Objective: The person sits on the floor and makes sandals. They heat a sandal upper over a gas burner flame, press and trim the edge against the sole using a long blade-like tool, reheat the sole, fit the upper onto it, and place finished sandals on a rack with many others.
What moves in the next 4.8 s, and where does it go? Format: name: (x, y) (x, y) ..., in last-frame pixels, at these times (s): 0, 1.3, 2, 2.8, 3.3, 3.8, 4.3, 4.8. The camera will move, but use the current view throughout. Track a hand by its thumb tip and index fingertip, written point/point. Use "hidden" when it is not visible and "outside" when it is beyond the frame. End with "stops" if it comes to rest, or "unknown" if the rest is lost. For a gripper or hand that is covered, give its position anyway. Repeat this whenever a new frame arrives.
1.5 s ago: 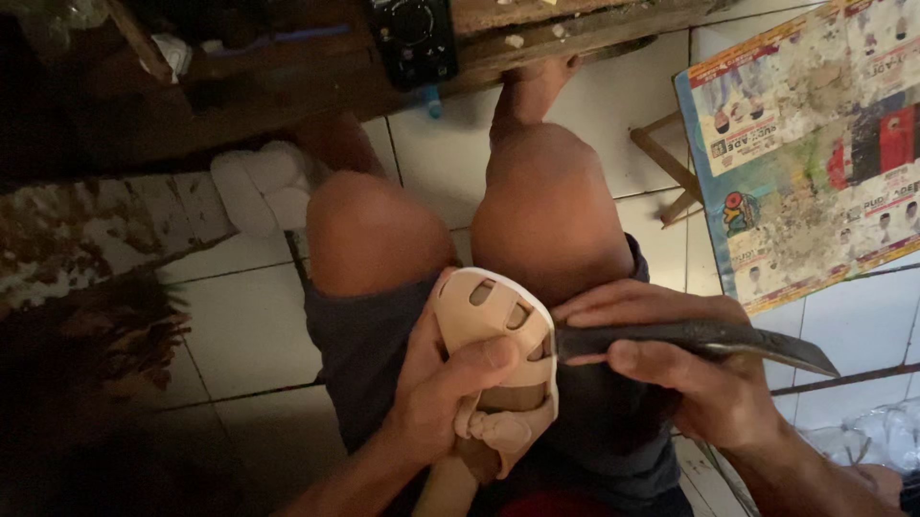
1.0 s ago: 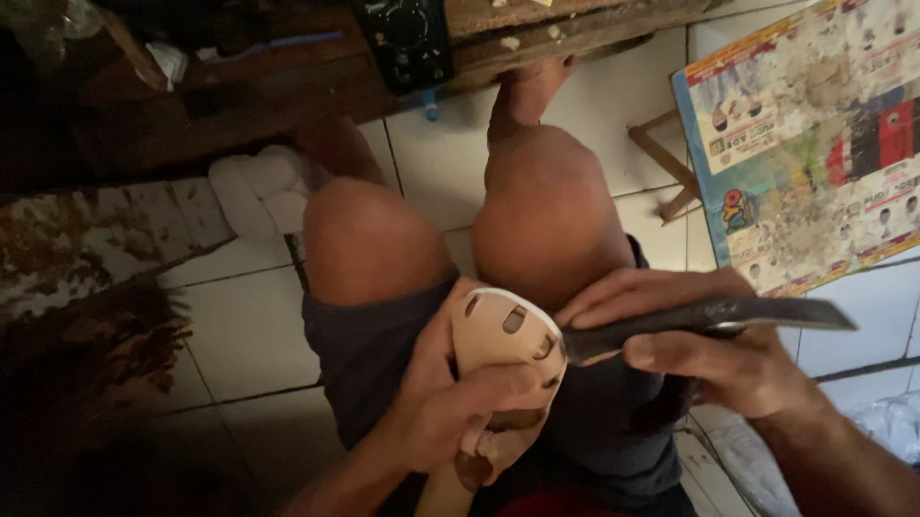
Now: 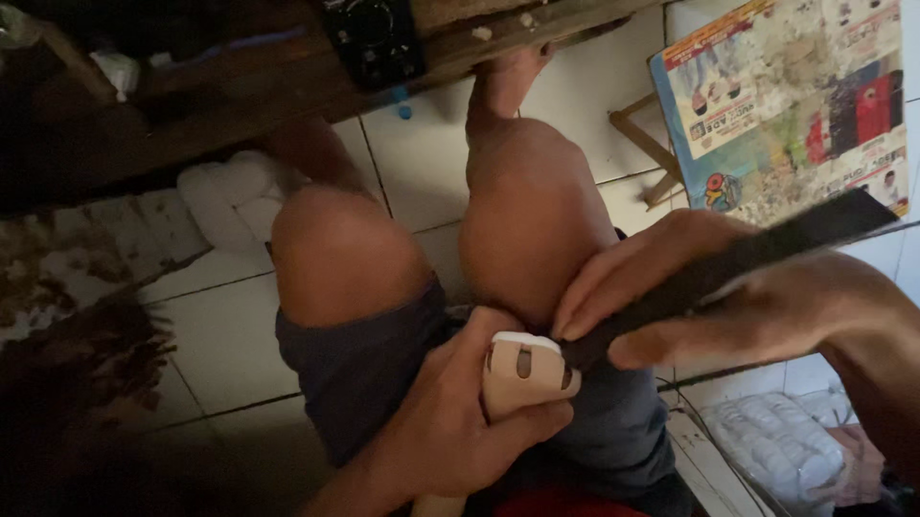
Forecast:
tan sandal with white sole: (526, 379) (405, 373) (397, 431) outside (471, 409) (464, 357) (454, 362) (463, 368)
black metal hammer-like tool: (726, 269) outside outside hidden (749, 438) (671, 376) (643, 339) (652, 314)
left hand: (566, 413)/(532, 355) (412, 409)/(294, 218) (451, 456)/(378, 322) (524, 455)/outside (427, 428)/(414, 273) (442, 370)/(449, 265) (442, 366)/(455, 265) (450, 375)/(465, 268)
right hand: (627, 365)/(576, 353) outside/(643, 387) outside/(660, 450) outside (654, 401)/(596, 358) (583, 382)/(551, 350) (567, 349)/(533, 317) (596, 340)/(545, 311)

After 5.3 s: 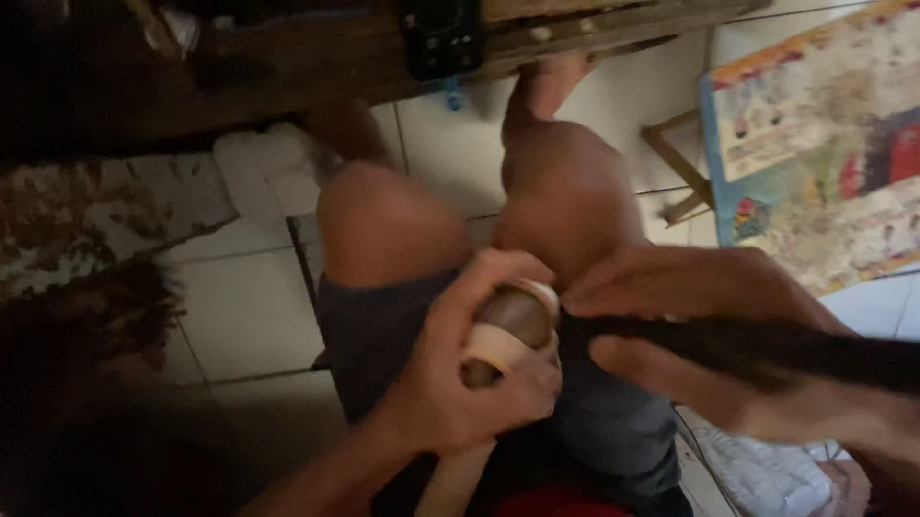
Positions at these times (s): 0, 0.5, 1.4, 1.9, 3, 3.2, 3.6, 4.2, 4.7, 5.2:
tan sandal with white sole: (510, 330) (591, 391) (648, 452) (642, 501) (700, 308) (670, 484) (522, 409) (524, 391) (542, 392) (540, 389)
black metal hammer-like tool: (747, 348) (763, 203) (795, 266) stops
left hand: (549, 371)/(538, 272) outside/(599, 294) outside/(709, 403) outside/(713, 462) (737, 395)/(764, 263) outside/(656, 360) (502, 512)/(475, 334) outside/(487, 326) outside/(516, 452) outside/(498, 496)
right hand: (612, 354)/(579, 315) (733, 202)/(751, 190) outside/(739, 349) outside/(630, 402) (698, 368)/(727, 254) outside/(731, 414) (679, 497)/(569, 361) (650, 464)/(568, 337) (557, 461)/(544, 328) (564, 456)/(544, 333)

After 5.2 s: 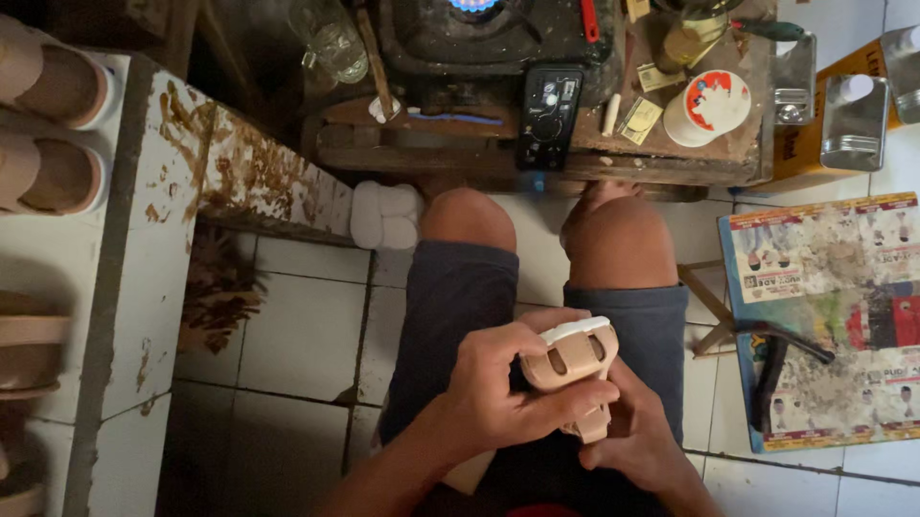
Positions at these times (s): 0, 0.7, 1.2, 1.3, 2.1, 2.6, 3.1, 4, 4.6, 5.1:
tan sandal with white sole: (572, 368) (346, 391) (131, 378) (30, 319) (36, 275) stops
tan sandal upper on a brown last: hidden outside (41, 285) (258, 265) outside (485, 91) (505, 324) (535, 371) (544, 380) (540, 420)
left hand: (605, 395)/(552, 335) (291, 463)/(227, 339) (87, 465)/outside (14, 358)/outside (282, 294)/(265, 264) (444, 179)/(417, 125) (473, 292)/(530, 249) (531, 377)/(531, 329) (513, 341)/(517, 336) (518, 379)/(522, 385)
right hand: (578, 459)/(577, 355) (323, 325)/(269, 267) (165, 305)/(112, 234) (329, 272)/(308, 209) outside (496, 160)/(528, 106) (586, 276)/(545, 225) (556, 386)/(544, 322) (573, 386)/(553, 345) (562, 430)/(538, 386)

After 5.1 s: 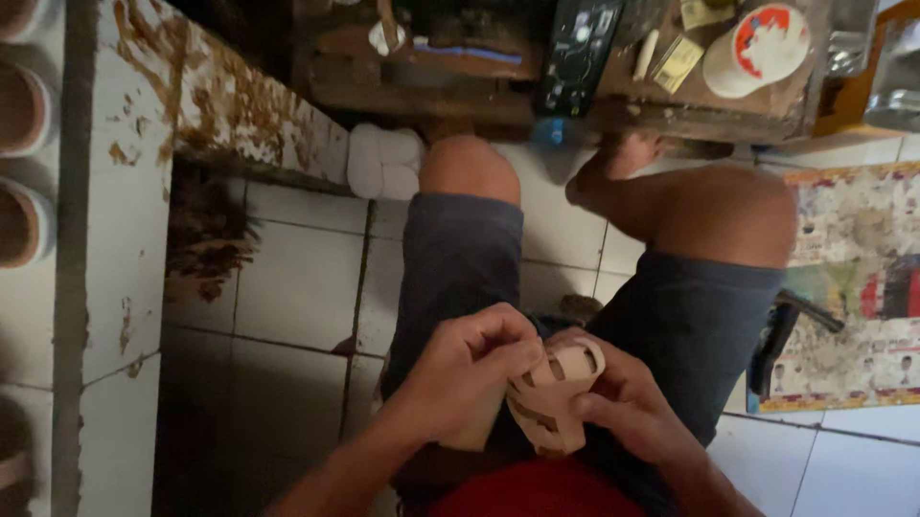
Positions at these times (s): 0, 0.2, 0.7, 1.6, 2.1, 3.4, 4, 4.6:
tan sandal upper on a brown last: (555, 393) (545, 414) (566, 452) (551, 426) (543, 429) (658, 222) (698, 80) (691, 87)
left hand: (533, 349)/(535, 355) (529, 377)/(530, 384) (538, 418)/(561, 355) (576, 444)/(567, 387) (568, 442)/(556, 386) (441, 346)/(423, 316) (363, 173)/(337, 160) (389, 166)/(372, 143)
right hand: (574, 401)/(549, 353) (563, 422)/(538, 382) (557, 456)/(543, 404) (602, 402)/(595, 398) (591, 387)/(587, 407) (706, 205)/(632, 174) (768, 35)/(680, 40) (791, 33)/(687, 31)

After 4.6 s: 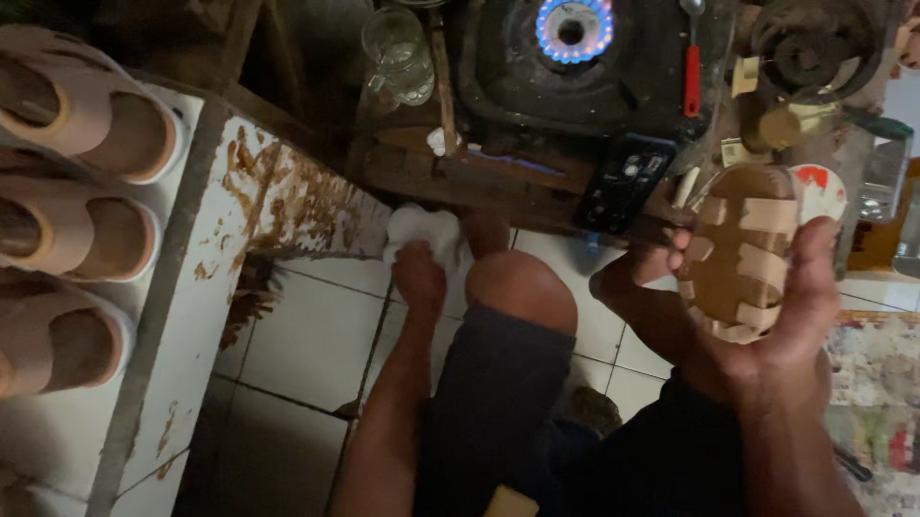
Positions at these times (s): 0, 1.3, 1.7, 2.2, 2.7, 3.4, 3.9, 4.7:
tan sandal upper on a brown last: (742, 253) (860, 399) (860, 399) (860, 399) (868, 383) (789, 255) (733, 174) (581, 9)
white rubber sole: (417, 233) outside outside outside outside outside (570, 11) (554, 213)
pale yellow rectangular sponge: (510, 503) (510, 503) (722, 450) (914, 403) (884, 398) stops
left hand: (426, 249)/(413, 226) outside outside outside outside outside (587, 44)/outside (543, 174)/(561, 160)
right hand: (845, 228)/(741, 202) (628, 443)/(629, 415) (607, 448)/(615, 425) outside (907, 359)/(869, 335) (865, 232)/(804, 205) (786, 118)/(720, 118) (551, 5)/outside

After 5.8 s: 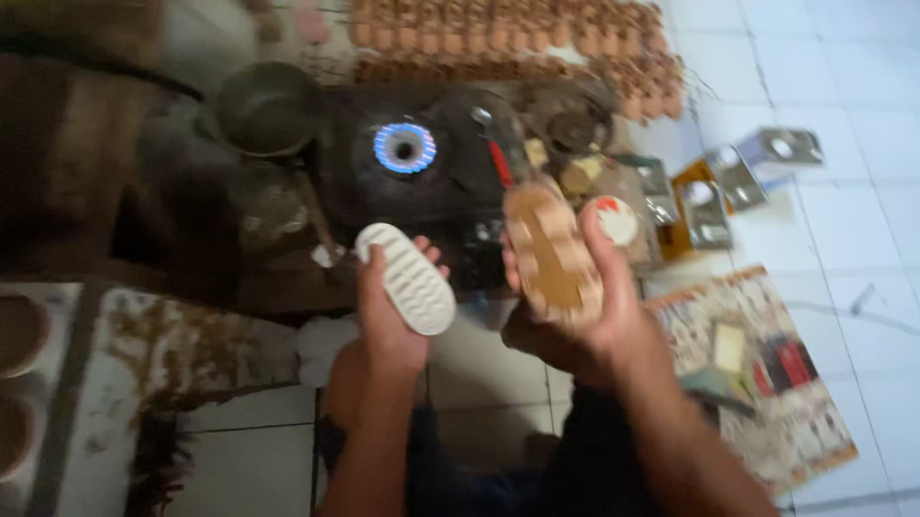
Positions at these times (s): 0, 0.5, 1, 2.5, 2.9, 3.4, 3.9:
tan sandal upper on a brown last: (552, 256) (607, 436) (568, 457) outside outside outside outside
white rubber sole: (407, 279) (508, 407) (524, 420) (525, 469) (525, 477) (531, 491) outside
left hand: (372, 251)/(393, 235) (453, 378)/(509, 330) (510, 449)/(516, 387) (492, 510)/(521, 452) (493, 515)/(524, 461) outside/(532, 468) (506, 483)/(532, 453)
right hand: (591, 206)/(523, 217) (640, 415)/(580, 374) (547, 506)/(597, 420) outside/(594, 482) outside/(594, 488) outside/(586, 483) outside

